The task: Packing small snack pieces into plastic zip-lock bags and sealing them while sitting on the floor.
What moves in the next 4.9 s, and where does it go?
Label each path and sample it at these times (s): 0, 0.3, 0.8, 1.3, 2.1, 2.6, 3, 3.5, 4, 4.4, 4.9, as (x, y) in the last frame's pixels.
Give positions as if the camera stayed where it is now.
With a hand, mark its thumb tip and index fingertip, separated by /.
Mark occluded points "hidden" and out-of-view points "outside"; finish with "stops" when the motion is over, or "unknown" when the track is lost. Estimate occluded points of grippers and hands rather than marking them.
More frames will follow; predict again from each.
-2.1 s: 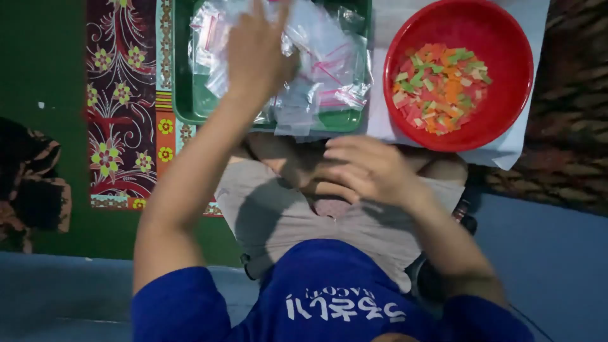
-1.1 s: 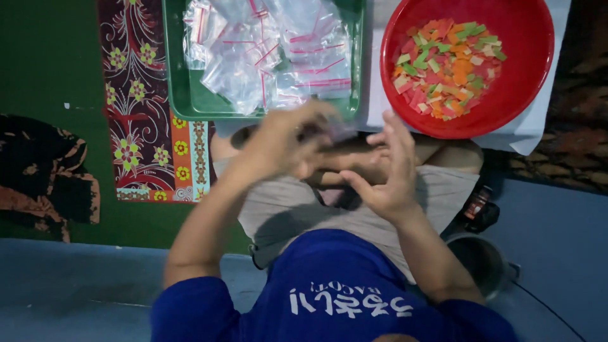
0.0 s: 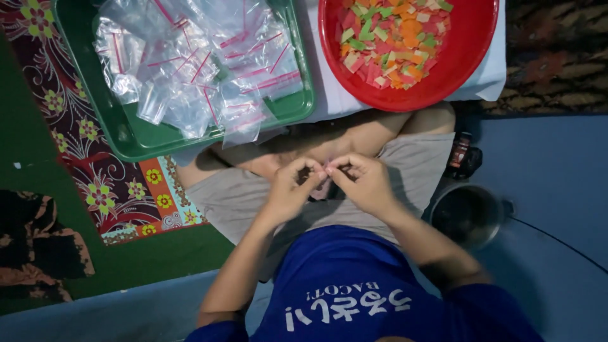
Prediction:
small clear zip-lock bag: (326, 164) (325, 170) (339, 167) (375, 41) (360, 24) (382, 25) (382, 24) (388, 44) (371, 81) (367, 117) hidden
left hand: (324, 176)/(324, 173) (320, 164)/(320, 167) (337, 188)/(337, 172) (365, 46)/(366, 36) (352, 26)/(347, 23) (365, 37)/(368, 25) (366, 38)/(367, 31) (376, 47)/(373, 38) (361, 95)/(360, 91) (348, 122)/(347, 109) (312, 152)/(303, 138)
right hand: (332, 171)/(331, 164) (329, 169)/(333, 164) (351, 180)/(354, 174) (403, 57)/(415, 46) (426, 25)/(426, 11) (410, 23)/(414, 7) (408, 16)/outside (399, 47)/(401, 37) (386, 85)/(389, 74) (386, 97)/(382, 93) unknown

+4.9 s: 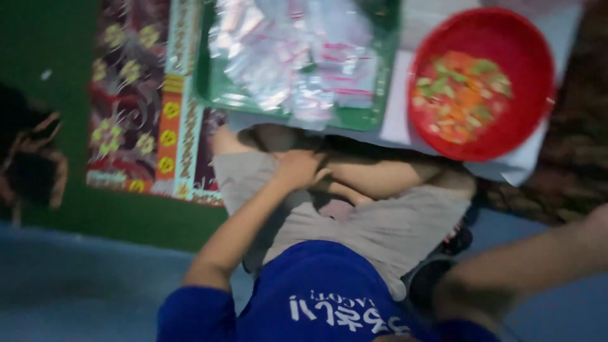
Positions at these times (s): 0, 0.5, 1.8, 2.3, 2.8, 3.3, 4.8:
small clear zip-lock bag: hidden hidden (327, 153) (333, 174) (347, 177) (342, 191) (352, 198)
left hand: (329, 172)/(322, 157) (325, 173)/(323, 167) (316, 164)/(314, 159) (327, 192)/(327, 186) (343, 192)/(343, 186) (339, 203)/(336, 198) (352, 203)/(349, 202)

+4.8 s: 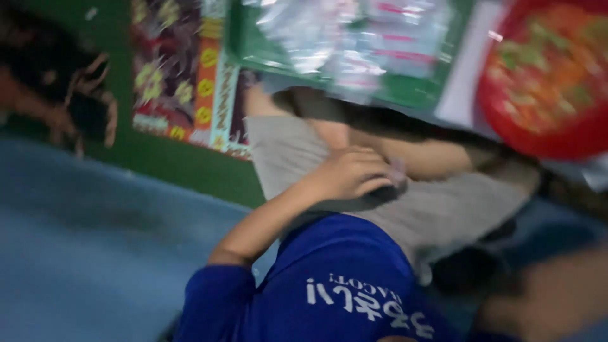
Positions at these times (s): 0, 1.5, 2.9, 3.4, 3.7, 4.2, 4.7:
small clear zip-lock bag: (393, 175) (396, 165) (448, 136) (481, 97) (503, 71) (545, 22) (555, 25)
left hand: (392, 180)/(389, 178) (381, 166)/(385, 164) (437, 154)/(447, 144) unknown
right hand: (571, 104)/(584, 96) (404, 161)/(410, 156) (451, 158)/(467, 172) (581, 58)/(592, 40) (516, 61)/(539, 58) (563, 55)/(572, 44) (578, 29)/(597, 18)

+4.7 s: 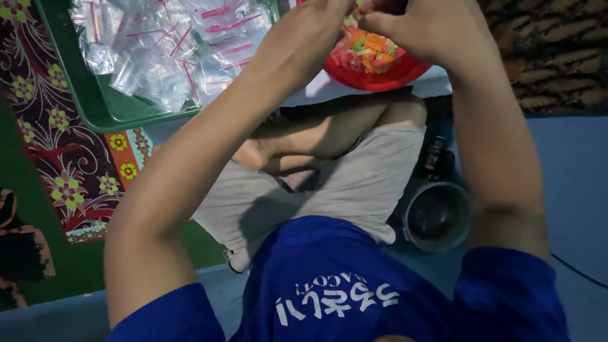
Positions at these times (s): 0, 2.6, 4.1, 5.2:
small clear zip-lock bag: hidden hidden (294, 129) (296, 149)
left hand: (340, 31)/outside (233, 78)/(237, 70) (279, 141)/(279, 135) (296, 154)/(299, 159)
right hand: (369, 16)/(378, 3) outside (294, 136)/(315, 121) (295, 154)/(301, 156)

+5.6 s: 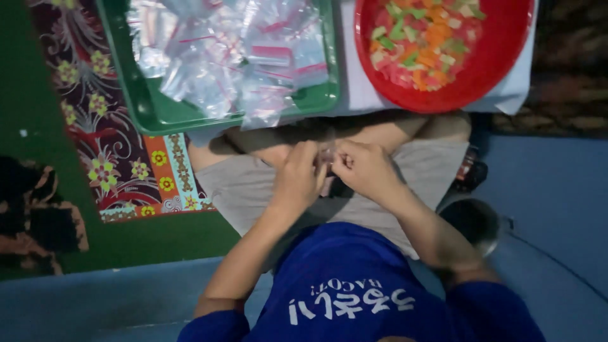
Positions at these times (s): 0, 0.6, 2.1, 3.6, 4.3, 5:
small clear zip-lock bag: (328, 152) (369, 116) (419, 30) (397, 46) (407, 41) hidden
left hand: (324, 163)/(318, 165) (360, 159)/(361, 132) (391, 40)/(397, 15) (385, 43)/(390, 31) (395, 55)/(402, 20) (275, 52)/(273, 41)
right hand: (336, 155)/(347, 166) (397, 97)/(389, 96) (445, 34)/(445, 20) (415, 49)/(416, 34) (430, 33)/(428, 29) unknown

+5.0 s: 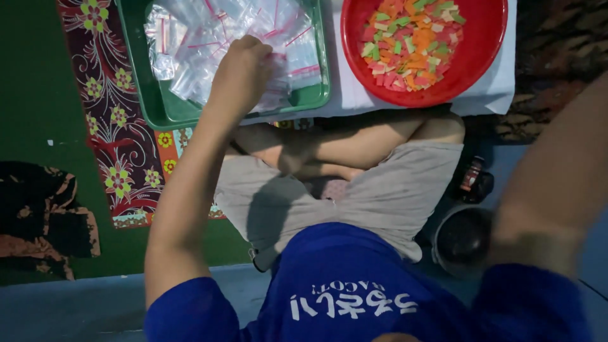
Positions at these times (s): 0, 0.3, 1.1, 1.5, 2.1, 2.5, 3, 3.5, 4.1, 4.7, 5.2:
small clear zip-lock bag: hidden hidden (272, 81) (321, 155) (321, 162) (320, 164) (330, 175) (325, 166) (362, 81) (376, 44) (394, 31)
left hand: (273, 66)/(271, 56) (258, 77)/(252, 70) (284, 97)/(276, 72) (308, 154)/(304, 148) (325, 184)/(322, 178) (329, 181)/(328, 178) (326, 174)/(326, 179) (333, 180)/(334, 179) (352, 93)/(352, 84) (374, 49)/(367, 42) (377, 45)/(381, 5)

